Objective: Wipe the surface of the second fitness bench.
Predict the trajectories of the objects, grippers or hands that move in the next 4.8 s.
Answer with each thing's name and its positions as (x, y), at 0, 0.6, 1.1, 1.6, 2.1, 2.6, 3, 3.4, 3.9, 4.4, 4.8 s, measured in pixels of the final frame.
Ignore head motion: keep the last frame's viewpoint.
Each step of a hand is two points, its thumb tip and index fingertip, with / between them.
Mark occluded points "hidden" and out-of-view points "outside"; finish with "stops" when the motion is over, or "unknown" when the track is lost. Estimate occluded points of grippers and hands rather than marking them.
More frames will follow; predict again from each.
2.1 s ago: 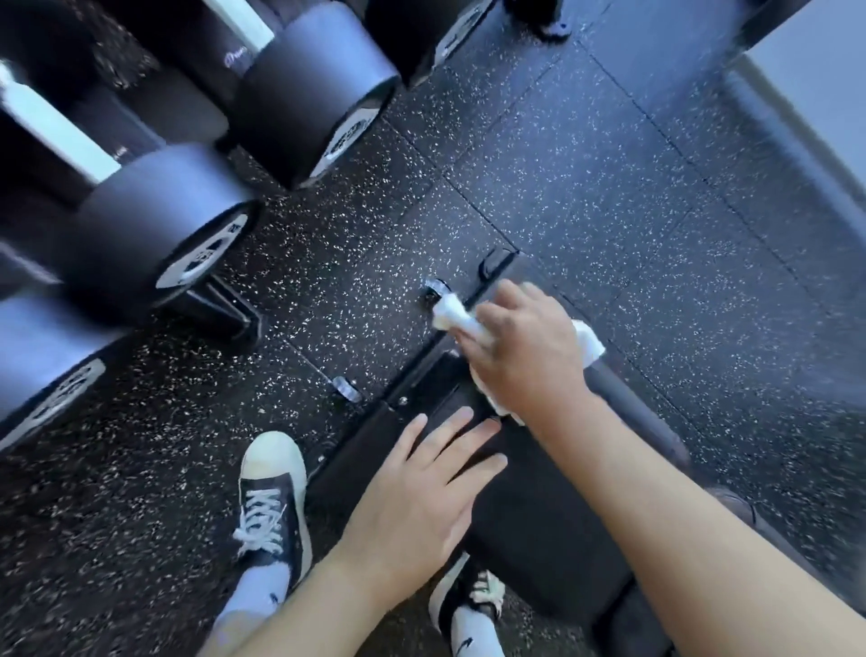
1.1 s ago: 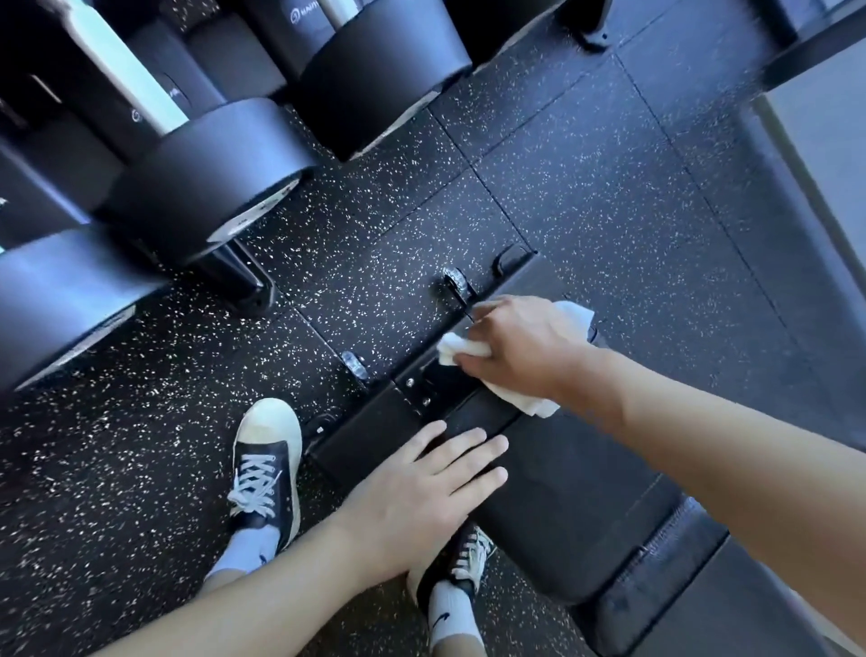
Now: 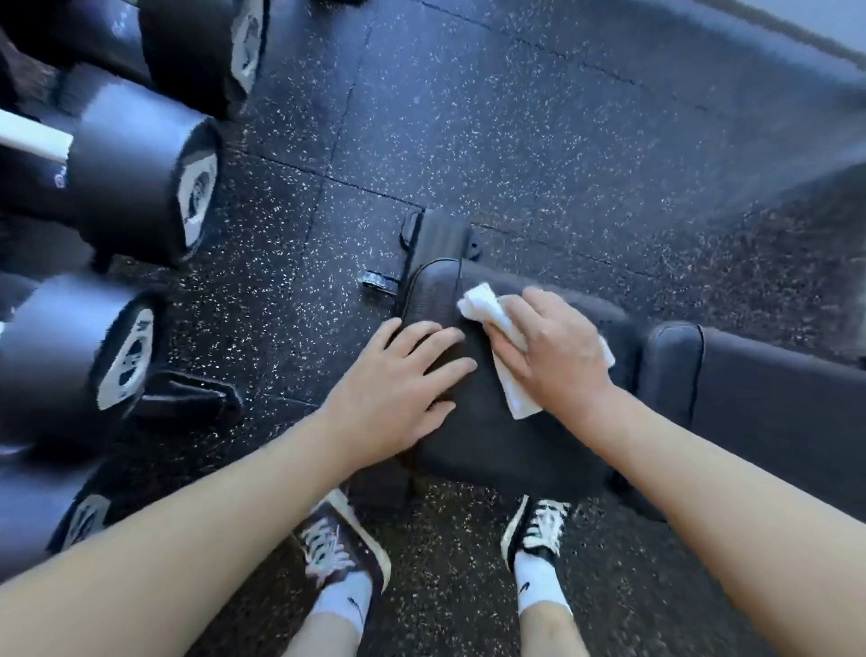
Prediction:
white cleaning cloth: (511, 339) (549, 422) (564, 422) (565, 506) (532, 511) (568, 501) (473, 493) (472, 484) (524, 490) (530, 512) (568, 478)
left hand: (445, 402)/(460, 361) (481, 397)/(481, 352) (477, 396)/(476, 352) (552, 411)/(587, 387) (556, 406)/(598, 389) (554, 406)/(596, 389) (557, 410)/(595, 392) stops
right hand: (492, 320)/(508, 316) (541, 383)/(566, 418) (571, 371)/(583, 428) (588, 483)/(569, 521) (559, 505)/(533, 523) (596, 516)/(572, 515) (507, 508)/(484, 488) (500, 498)/(488, 485) (557, 513)/(543, 494) (556, 497)/(541, 499) (588, 455)/(580, 475)

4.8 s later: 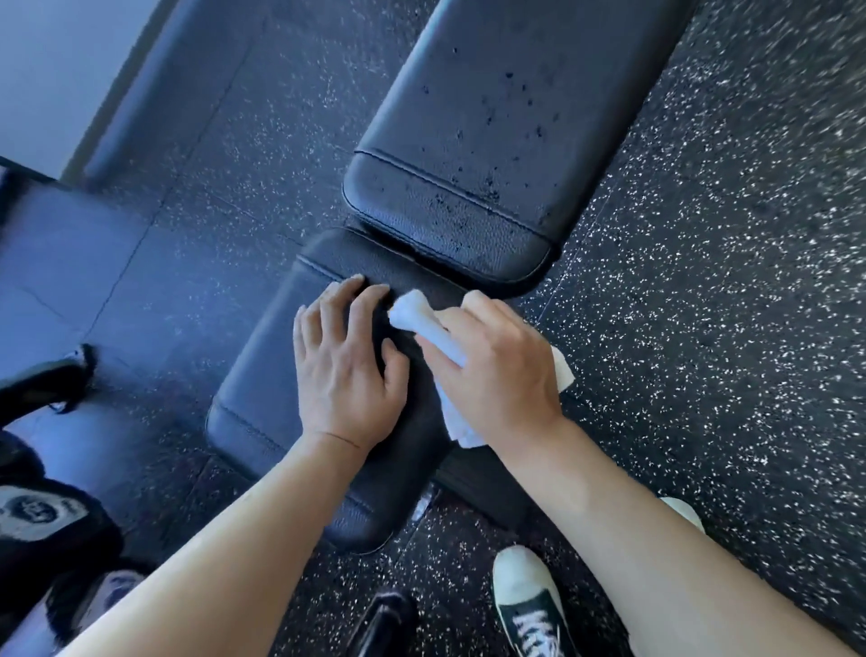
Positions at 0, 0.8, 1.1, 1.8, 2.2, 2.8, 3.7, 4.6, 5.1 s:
white cleaning cloth: (453, 359) (436, 326) (377, 286) (434, 274) (452, 158) (505, 252) (506, 230) (371, 181) (487, 227)
left hand: (385, 344)/(377, 291) (385, 343)/(352, 292) (391, 339)/(350, 288) (384, 346)/(355, 299) (417, 276)/(379, 254) stops
right hand: (433, 328)/(455, 343) (409, 293)/(436, 313) (344, 261)/(378, 273) (390, 247)/(439, 251) (394, 150)/(419, 142) (483, 237)/(475, 248) (477, 210)/(477, 228) (329, 178)/(362, 170) (440, 226)/(468, 224)

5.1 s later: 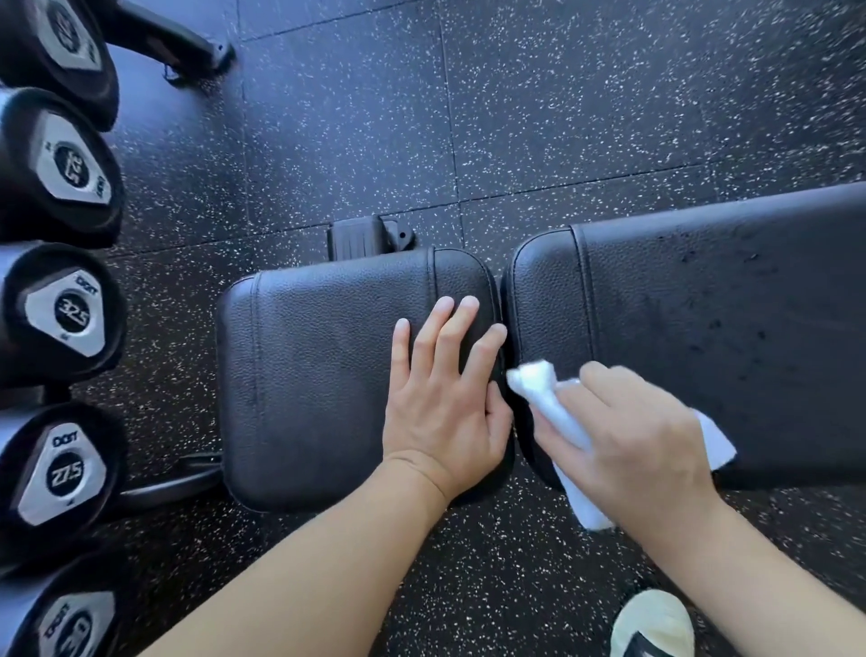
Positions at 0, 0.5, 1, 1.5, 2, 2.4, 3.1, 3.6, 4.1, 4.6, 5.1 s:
white cleaning cloth: (582, 436) (573, 333) (574, 381) (560, 423) (586, 346) (600, 399) (725, 376) (761, 230) (812, 233) (776, 239) (635, 288)
left hand: (489, 386)/(488, 329) (486, 384)/(486, 327) (484, 378)/(484, 325) (482, 381)/(484, 326) (492, 381)/(487, 325) (491, 383)/(487, 327) (559, 350)/(565, 287) (579, 340)/(565, 274) (575, 339)/(562, 274) stops
right hand: (553, 383)/(573, 411) (551, 288)/(571, 303) (550, 341)/(571, 354) (516, 389)/(552, 400) (568, 302)/(577, 328) (581, 355)/(602, 382) (708, 327)/(745, 347) (764, 181)/(775, 212) (808, 191)/(829, 225) (763, 198)/(783, 218) (617, 245)/(644, 262)

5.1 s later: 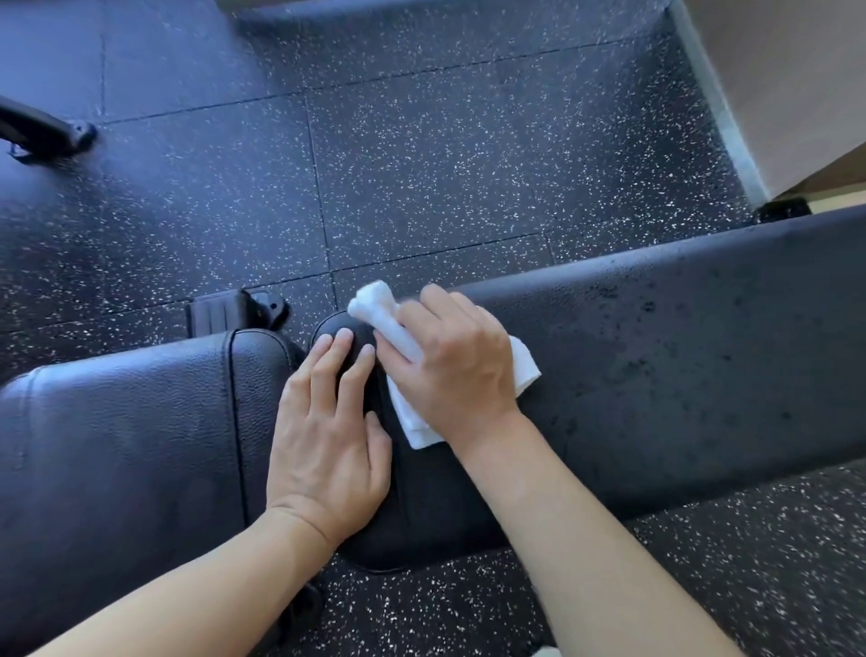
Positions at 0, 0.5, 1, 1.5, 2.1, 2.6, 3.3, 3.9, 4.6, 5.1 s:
white cleaning cloth: (414, 359) (419, 384) (519, 368) (572, 434) (565, 493) (548, 501) (523, 457) (410, 373) (397, 305) (567, 286)
left hand: (368, 414)/(360, 349) (367, 412)/(356, 349) (370, 410)/(359, 348) (369, 412)/(358, 349) (368, 412)/(358, 349) (368, 412)/(359, 348) (368, 412)/(358, 349) (367, 410)/(357, 349) (369, 414)/(358, 351) (394, 398)/(384, 349)
right hand: (394, 321)/(417, 335) (409, 348)/(426, 361) (515, 326)/(524, 358) (565, 376)/(565, 404) (546, 442)/(564, 463) (541, 449)/(551, 472) (517, 408)/(532, 434) (392, 344)/(412, 348) (365, 278)/(387, 285) (532, 262)/(567, 272)

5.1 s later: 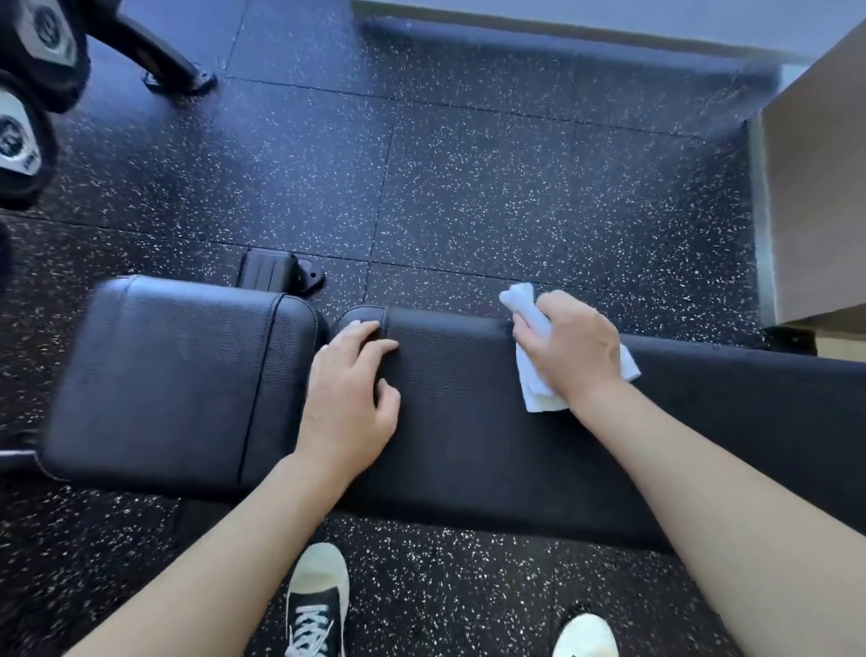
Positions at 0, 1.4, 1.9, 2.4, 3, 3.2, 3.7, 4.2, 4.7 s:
white cleaning cloth: (544, 344) (613, 369) (586, 402) (528, 453) (560, 488) (566, 502) (551, 353) (552, 355) (583, 395)
left hand: (384, 385)/(389, 346) (468, 389)/(466, 342) (469, 389)/(466, 343) (466, 390)/(463, 344) (470, 390)/(465, 344) (470, 390)/(466, 343) (468, 389)/(464, 345) (477, 392)/(466, 350) (504, 398)/(501, 364)
right hand: (523, 317)/(546, 334) (610, 333)/(620, 359) (577, 367)/(591, 390) (512, 413)/(527, 431) (551, 453)/(559, 467) (554, 466)/(572, 491) (539, 324)/(555, 341) (535, 332)/(552, 344) (569, 366)/(586, 379)

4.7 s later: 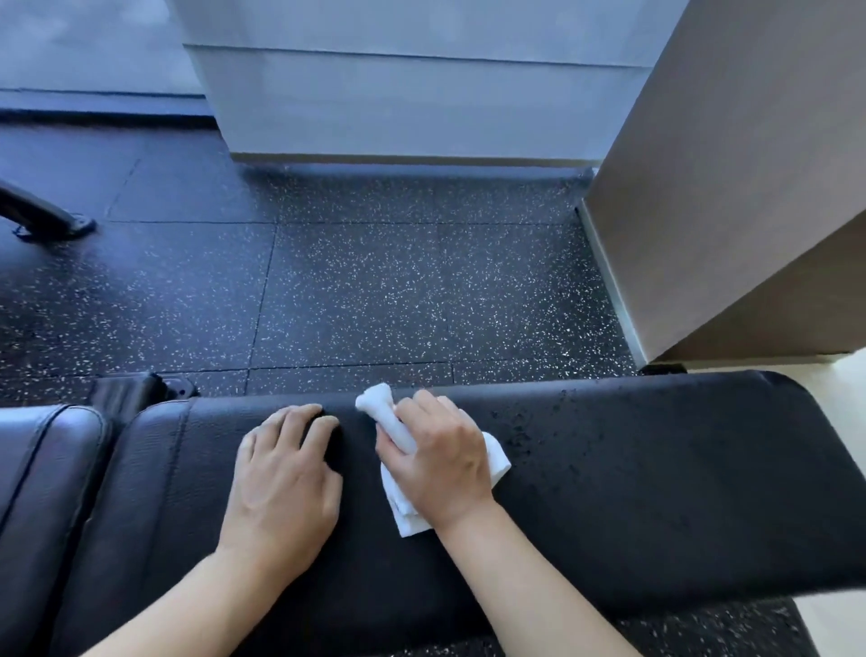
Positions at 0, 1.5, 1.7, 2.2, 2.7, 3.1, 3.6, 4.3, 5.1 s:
white cleaning cloth: (409, 454) (530, 405) (484, 407) (559, 407) (355, 432) (549, 402) (400, 410) (548, 557) (589, 452)
left hand: (318, 474)/(323, 438) (332, 475)/(336, 429) (332, 475)/(336, 428) (331, 472)/(336, 425) (327, 471)/(318, 427) (327, 470)/(323, 429) (324, 474)/(322, 431) (447, 463)/(450, 414) (445, 465)/(450, 412)
right hand: (391, 425)/(407, 435) (512, 377)/(534, 393) (470, 384)/(485, 392) (543, 383)/(565, 401) (344, 410)/(359, 407) (537, 373)/(560, 393) (384, 388)/(403, 393) (534, 533)/(557, 546) (579, 409)/(583, 420)

